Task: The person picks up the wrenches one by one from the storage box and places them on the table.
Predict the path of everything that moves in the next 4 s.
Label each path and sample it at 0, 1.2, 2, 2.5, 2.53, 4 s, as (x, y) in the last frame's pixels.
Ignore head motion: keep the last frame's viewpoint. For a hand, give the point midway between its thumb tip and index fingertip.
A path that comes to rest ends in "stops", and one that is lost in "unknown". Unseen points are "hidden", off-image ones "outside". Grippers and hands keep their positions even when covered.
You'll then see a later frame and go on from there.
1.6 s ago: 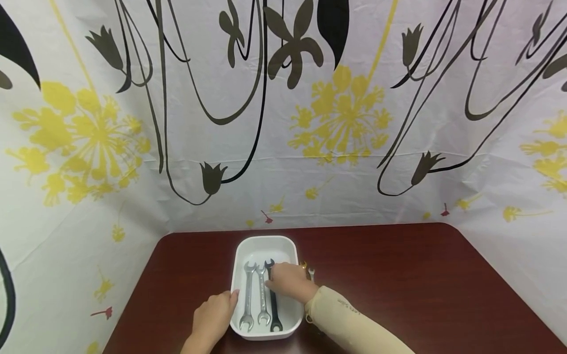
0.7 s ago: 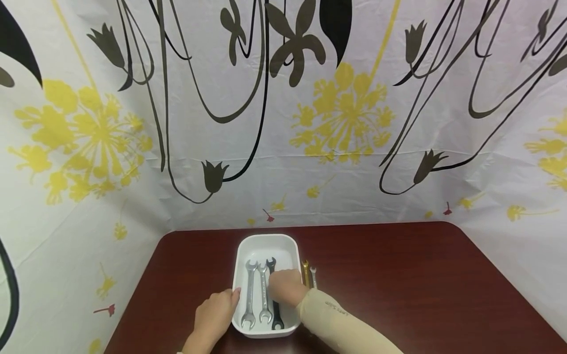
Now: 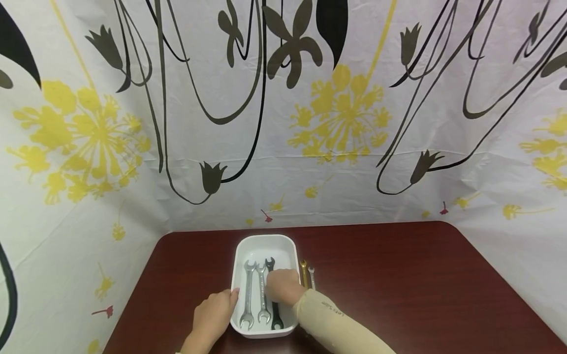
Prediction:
black combination wrench: (274, 293) (277, 289) (280, 285) (292, 278) (293, 278) (324, 291)
right hand: (278, 291) (280, 284) (287, 278) (300, 270) (301, 270) (332, 282)

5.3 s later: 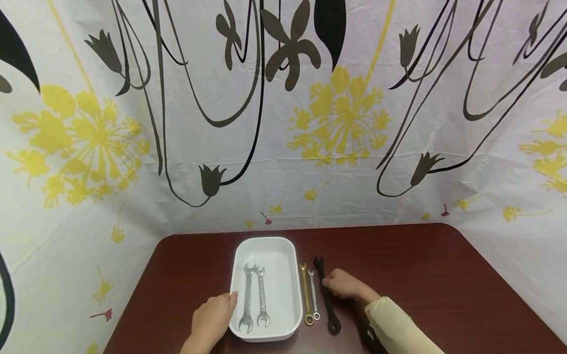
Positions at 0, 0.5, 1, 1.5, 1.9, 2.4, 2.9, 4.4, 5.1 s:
right hand: (333, 287) (330, 287) (330, 289) (328, 285) (316, 270) (292, 264) (277, 272) (267, 290) (270, 292)

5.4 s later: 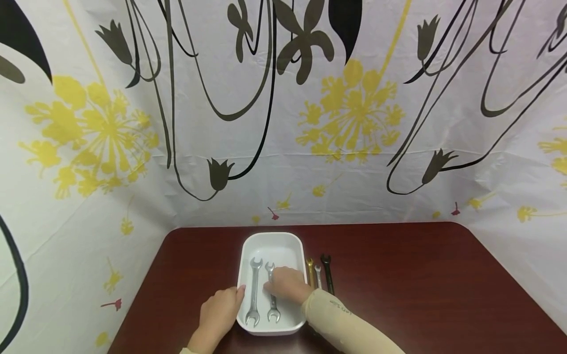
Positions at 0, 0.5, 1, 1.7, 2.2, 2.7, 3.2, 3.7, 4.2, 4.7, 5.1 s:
smaller silver open-end wrench: (272, 291) (273, 292) (273, 293) (273, 293) (272, 292) (274, 290) (271, 286) (271, 280) (278, 274) (296, 258) (311, 257)
right hand: (277, 289) (276, 288) (278, 290) (278, 290) (276, 288) (277, 286) (275, 281) (275, 273) (282, 265) (302, 253) (317, 251)

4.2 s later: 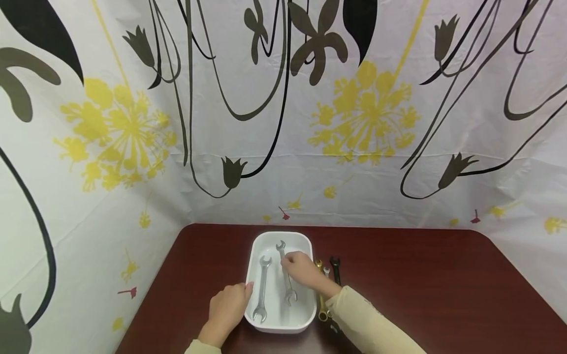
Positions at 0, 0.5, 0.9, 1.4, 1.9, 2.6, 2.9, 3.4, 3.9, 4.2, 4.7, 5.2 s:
smaller silver open-end wrench: (286, 272) (305, 257) (320, 257) (338, 266) (347, 276) (349, 289) stops
right hand: (291, 264) (311, 253) (327, 251) (345, 260) (355, 271) (358, 284) (359, 285) stops

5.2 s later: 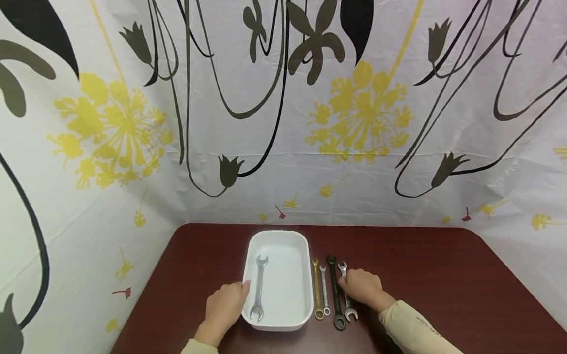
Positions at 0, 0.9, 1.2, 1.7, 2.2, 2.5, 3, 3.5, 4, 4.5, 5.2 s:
right hand: (352, 286) (349, 278) (342, 269) (319, 258) (294, 265) (281, 270) (273, 276) (268, 287) (264, 294) stops

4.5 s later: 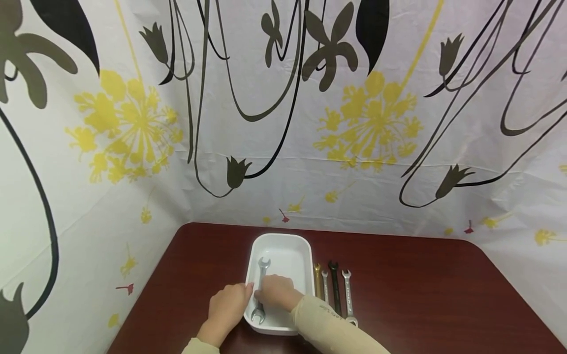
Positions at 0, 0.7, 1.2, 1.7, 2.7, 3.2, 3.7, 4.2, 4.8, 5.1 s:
larger silver open-end wrench: (261, 289) (262, 290) (264, 292) (265, 291) (268, 292) (271, 290) (273, 289) (275, 283) (284, 270) (296, 264)
right hand: (267, 296) (265, 299) (266, 299) (269, 299) (271, 299) (276, 297) (279, 293) (279, 290) (287, 276) (298, 269)

